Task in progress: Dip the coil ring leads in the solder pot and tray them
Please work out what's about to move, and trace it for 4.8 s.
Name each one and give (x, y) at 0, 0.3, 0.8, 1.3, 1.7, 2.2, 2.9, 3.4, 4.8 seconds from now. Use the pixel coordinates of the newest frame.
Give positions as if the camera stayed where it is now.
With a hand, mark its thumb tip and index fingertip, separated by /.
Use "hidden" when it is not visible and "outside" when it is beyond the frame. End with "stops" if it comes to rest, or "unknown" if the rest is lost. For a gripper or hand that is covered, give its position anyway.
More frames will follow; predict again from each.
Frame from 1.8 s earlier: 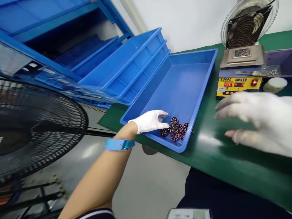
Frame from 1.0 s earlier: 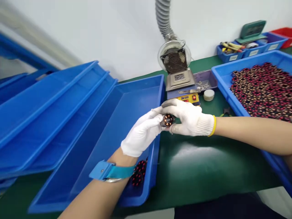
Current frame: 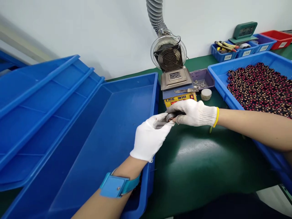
black coil ring with copper windings: (171, 117) (172, 113) (170, 117) (169, 115) (169, 113) (167, 112) (171, 99) hidden (162, 62)
left hand: (176, 122)/(169, 114) (170, 129)/(162, 137) (151, 116)/(149, 128) (152, 110)/(157, 126) (165, 120)/(164, 116) (174, 120)/(173, 125) (162, 120)/(164, 126) (189, 137)/(187, 138) (180, 122)/(178, 118)
right hand: (176, 120)/(167, 114) (174, 114)/(168, 111) (172, 117)/(168, 116) (170, 113)/(169, 114) (168, 111)/(169, 114) (168, 111)/(167, 108) (174, 99)/(169, 93) (176, 65)/(173, 61) (174, 66)/(169, 62)

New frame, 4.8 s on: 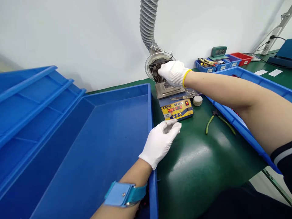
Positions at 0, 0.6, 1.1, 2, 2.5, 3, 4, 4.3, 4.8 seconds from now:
black coil ring with copper windings: (158, 74) (159, 95) (168, 93) (171, 75) (173, 66) hidden hidden hidden hidden
left hand: (182, 124)/(178, 122) (171, 118)/(163, 112) (174, 119)/(168, 114) (179, 122)/(174, 118) (179, 122)/(173, 119) (178, 118)/(171, 118) (147, 191)/(143, 165) (150, 181)/(150, 161) (137, 169)/(134, 156)
right hand: (169, 77)/(164, 74) (158, 94)/(157, 90) (168, 93)/(164, 92) (171, 80)/(169, 77) (173, 71)/(171, 68) (207, 81)/(210, 80) unknown

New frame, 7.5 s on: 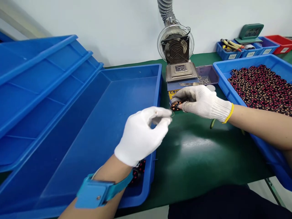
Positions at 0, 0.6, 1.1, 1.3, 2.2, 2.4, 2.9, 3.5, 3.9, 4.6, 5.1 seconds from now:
black coil ring with copper windings: (176, 105) (175, 103) (173, 99) (172, 103) (172, 103) (173, 98) (182, 52) (179, 62) (169, 71) (175, 84) hidden
left hand: (168, 119)/(169, 113) (167, 120)/(162, 123) (172, 112)/(167, 117) (178, 110)/(175, 116) (164, 99)/(164, 111) (169, 109)/(169, 121) (192, 135)/(182, 142) (192, 140)/(188, 133) (180, 110)/(174, 102) (179, 108)/(177, 106) (184, 113)/(182, 112)
right hand: (179, 107)/(172, 102) (178, 104)/(173, 101) (176, 102)/(171, 97) (175, 106)/(169, 100) (175, 107)/(169, 102) (178, 100)/(172, 93) (184, 54)/(183, 52) (182, 63)/(180, 58) (170, 73)/(171, 71) (173, 85)/(173, 83) unknown

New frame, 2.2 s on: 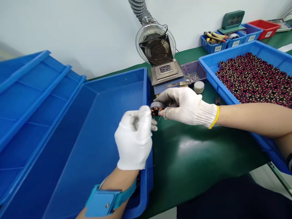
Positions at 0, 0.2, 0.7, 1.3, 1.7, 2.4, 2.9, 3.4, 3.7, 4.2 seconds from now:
black coil ring with copper windings: (157, 108) (158, 103) (163, 51) (162, 62) (150, 75) (158, 87) hidden hidden hidden (150, 50)
left hand: (145, 107)/(150, 118) (154, 115)/(156, 127) (184, 136)/(176, 144) (185, 142)/(182, 135) (166, 114)/(161, 106) (165, 112)/(165, 109) (171, 116)/(171, 114) (173, 118)/(174, 115) (176, 120)/(176, 116) (177, 122)/(176, 117)
right hand: (160, 112)/(154, 107) (163, 104)/(155, 97) (164, 54)/(164, 51) (165, 63)/(163, 58) (151, 76)/(153, 74) (157, 89)/(157, 86) unknown

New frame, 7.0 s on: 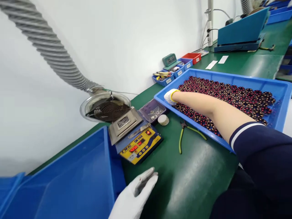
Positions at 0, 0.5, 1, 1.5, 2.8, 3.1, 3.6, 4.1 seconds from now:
black coil ring with red windings: hidden hidden outside (117, 197) (131, 166) (131, 167) stops
left hand: (156, 174)/(154, 170) outside outside (109, 212)/(121, 191) (136, 177)/(138, 174) (122, 192)/(103, 176) (129, 185)/(123, 187) (124, 184)/(126, 201)

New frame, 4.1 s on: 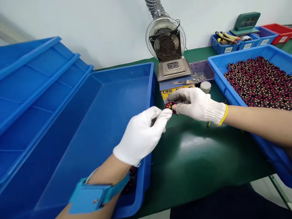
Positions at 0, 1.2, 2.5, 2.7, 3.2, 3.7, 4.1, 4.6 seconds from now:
black coil ring with red windings: (171, 107) (167, 108) hidden hidden (158, 57) (160, 91) (172, 52) (173, 51)
left hand: (167, 113)/(163, 126) (146, 99)/(150, 116) (188, 138)/(183, 141) (188, 138)/(183, 140) (179, 115)/(176, 109) (169, 106)/(166, 103) (173, 107)/(171, 104) (175, 110)/(172, 104)

